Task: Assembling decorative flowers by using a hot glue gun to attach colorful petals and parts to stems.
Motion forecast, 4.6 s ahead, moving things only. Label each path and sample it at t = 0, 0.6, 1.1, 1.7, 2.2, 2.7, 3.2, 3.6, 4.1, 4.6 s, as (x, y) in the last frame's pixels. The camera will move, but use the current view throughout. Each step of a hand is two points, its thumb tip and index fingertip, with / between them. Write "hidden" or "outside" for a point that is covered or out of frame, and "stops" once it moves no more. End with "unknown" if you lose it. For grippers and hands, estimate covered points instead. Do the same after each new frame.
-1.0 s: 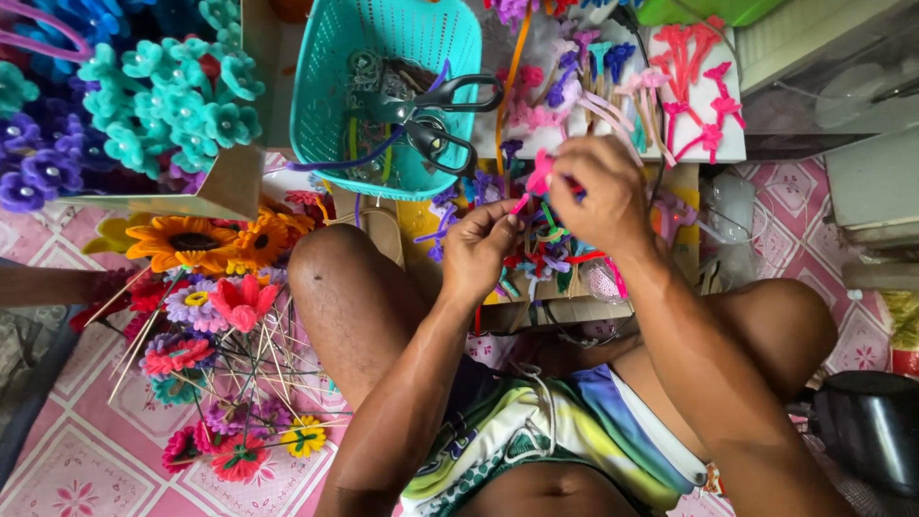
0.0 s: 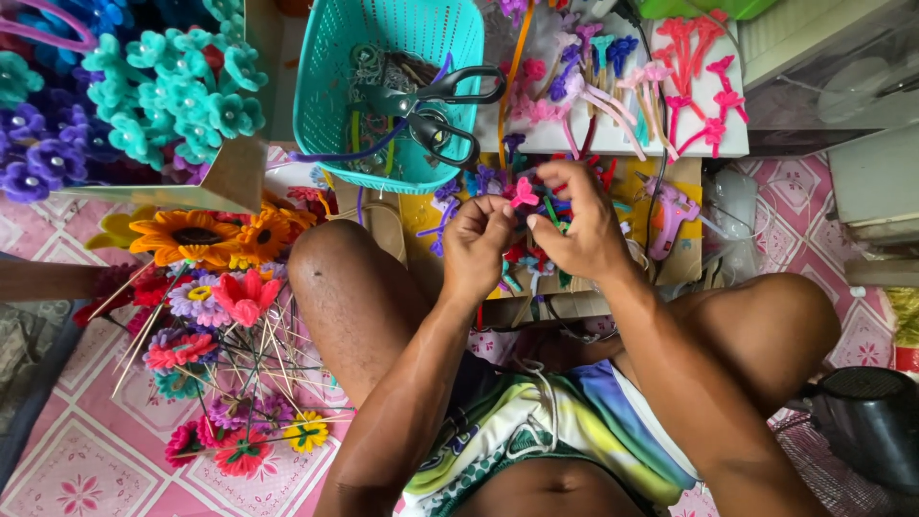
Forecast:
pink pipe-cleaner flower: (523, 192) (548, 216) (563, 222) (605, 243) (600, 264) (548, 235) (479, 189) (509, 203) (549, 209) (732, 135)
left hand: (507, 209)/(512, 210) (532, 232)/(535, 231) (538, 243)/(515, 189) (482, 233)/(485, 254) (578, 272)/(577, 268) (538, 258)/(539, 258) (473, 216)/(473, 216) (499, 227)/(501, 226) (553, 235)/(554, 233) (481, 240)/(483, 249)
right hand: (530, 216)/(537, 175) (543, 232)/(541, 222) (561, 234)/(557, 228) (602, 250)/(596, 243) (594, 271)/(587, 260) (544, 265)/(546, 208) (580, 236)/(575, 223) (617, 231)/(625, 192) (556, 275)/(553, 260) (722, 187)/(717, 182)

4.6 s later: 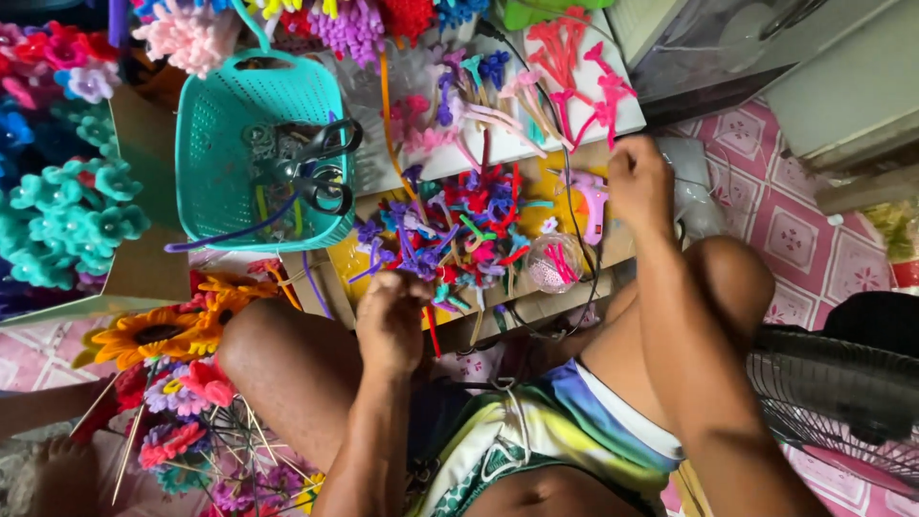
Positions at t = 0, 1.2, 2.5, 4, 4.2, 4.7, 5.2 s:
pink hot glue gun: (592, 195) (592, 195) (592, 195) (625, 325) (621, 326) (620, 323) (610, 326)
short pink pipe-cleaner stem: (560, 261) (558, 265) (544, 285) (551, 275) stops
left hand: (395, 280)/(400, 288) (439, 299)/(446, 312) (536, 293)/(545, 290) (548, 294)/(546, 292) stops
right hand: (616, 161)/(613, 158) (567, 286)/(572, 283) (598, 223)/(606, 219) (601, 339)/(615, 334) (599, 340)/(613, 336) (596, 340)/(611, 332) (601, 346)/(607, 335)

